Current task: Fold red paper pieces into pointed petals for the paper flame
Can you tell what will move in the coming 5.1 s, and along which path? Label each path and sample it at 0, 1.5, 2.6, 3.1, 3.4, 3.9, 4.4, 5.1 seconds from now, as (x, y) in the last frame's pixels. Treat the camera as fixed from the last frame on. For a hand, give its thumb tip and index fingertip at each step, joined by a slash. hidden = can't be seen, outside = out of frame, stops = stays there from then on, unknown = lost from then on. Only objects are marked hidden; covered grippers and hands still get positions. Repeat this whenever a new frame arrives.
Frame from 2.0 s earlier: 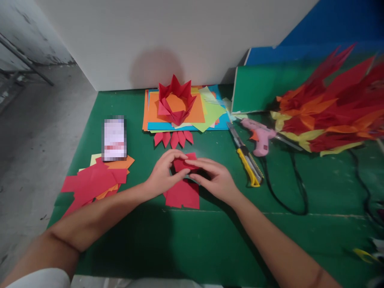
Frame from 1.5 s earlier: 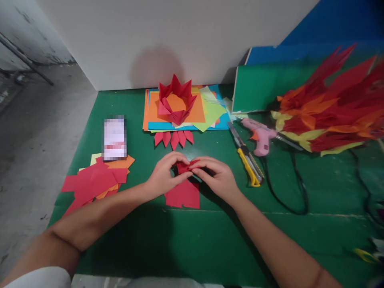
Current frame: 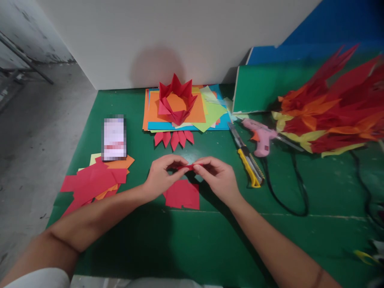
left hand: (189, 168)/(186, 165) (184, 166)/(188, 168) (181, 166)/(188, 170) (182, 166)/(189, 170) (180, 164)/(186, 162) (181, 163)/(184, 160) (187, 167)/(187, 161) (182, 166)/(184, 165)
right hand: (194, 166)/(195, 167) (193, 163)/(194, 154) (185, 167)/(195, 166) (202, 157)/(203, 156) (190, 165)/(184, 158) (191, 166)/(187, 164) (193, 166)/(190, 170) (192, 166)/(191, 168)

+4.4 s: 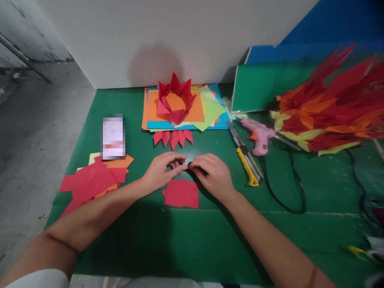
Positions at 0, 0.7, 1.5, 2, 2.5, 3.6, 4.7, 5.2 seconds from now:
left hand: (186, 166)/(187, 160) (181, 165)/(184, 164) (183, 166)/(186, 163) (182, 168)/(184, 161) (180, 165)/(186, 166) (181, 168)/(186, 166) (183, 182)/(184, 172) (175, 183)/(182, 173)
right hand: (192, 165)/(190, 169) (192, 165)/(190, 167) (193, 166)/(190, 169) (190, 167)/(187, 170) (184, 172)/(186, 172) (186, 167)/(189, 171) (192, 174)/(185, 174) (192, 174)/(185, 173)

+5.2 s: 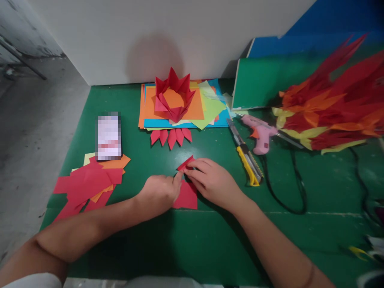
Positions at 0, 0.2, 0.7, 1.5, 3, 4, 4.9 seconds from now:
small folded red paper piece: (186, 164) (186, 164) (186, 167) (189, 167) (191, 174) (193, 168) (193, 168)
left hand: (173, 183)/(180, 173) (170, 184)/(179, 175) (175, 174)/(179, 167) (179, 177)/(185, 172) stops
right hand: (191, 174)/(184, 173) (190, 174)/(184, 174) (195, 169)/(184, 165) (191, 166)/(185, 161) (196, 167)/(187, 168) (191, 165)/(190, 165) (191, 164)/(192, 168)

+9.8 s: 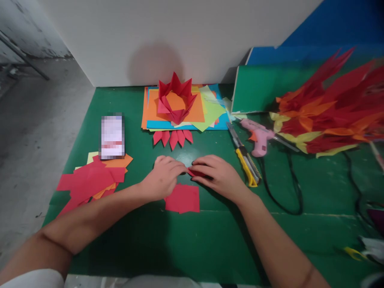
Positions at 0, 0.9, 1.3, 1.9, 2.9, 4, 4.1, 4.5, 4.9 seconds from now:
small folded red paper piece: (194, 173) (195, 170) (196, 171) (196, 172) (196, 171) (196, 169) (196, 169) (194, 167) (192, 165)
left hand: (174, 173)/(187, 173) (190, 170)/(186, 171) (188, 168)/(185, 170) (186, 168)/(186, 168) (186, 168)/(188, 170) (188, 170)/(188, 173) (187, 175)/(191, 176) (191, 181)/(194, 182) (191, 186)/(198, 181)
right hand: (193, 177)/(189, 171) (194, 171)/(194, 175) (194, 170)/(196, 174) (194, 170)/(198, 175) (195, 170)/(196, 175) (198, 170)/(198, 170) (200, 170)/(200, 171) (201, 165)/(199, 166) (208, 158)/(200, 158)

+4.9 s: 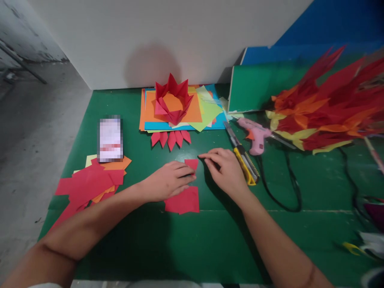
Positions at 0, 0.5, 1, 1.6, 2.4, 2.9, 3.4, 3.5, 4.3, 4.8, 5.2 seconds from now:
right hand: (206, 158)/(198, 158) (198, 162)/(196, 163) (198, 160)/(194, 160) (197, 163)/(193, 165) (196, 165)/(193, 165) (198, 165)/(192, 165) (201, 165)/(192, 166) (201, 165)/(192, 167) (204, 164)/(190, 165) (204, 166)/(193, 168) (199, 173)/(196, 172)

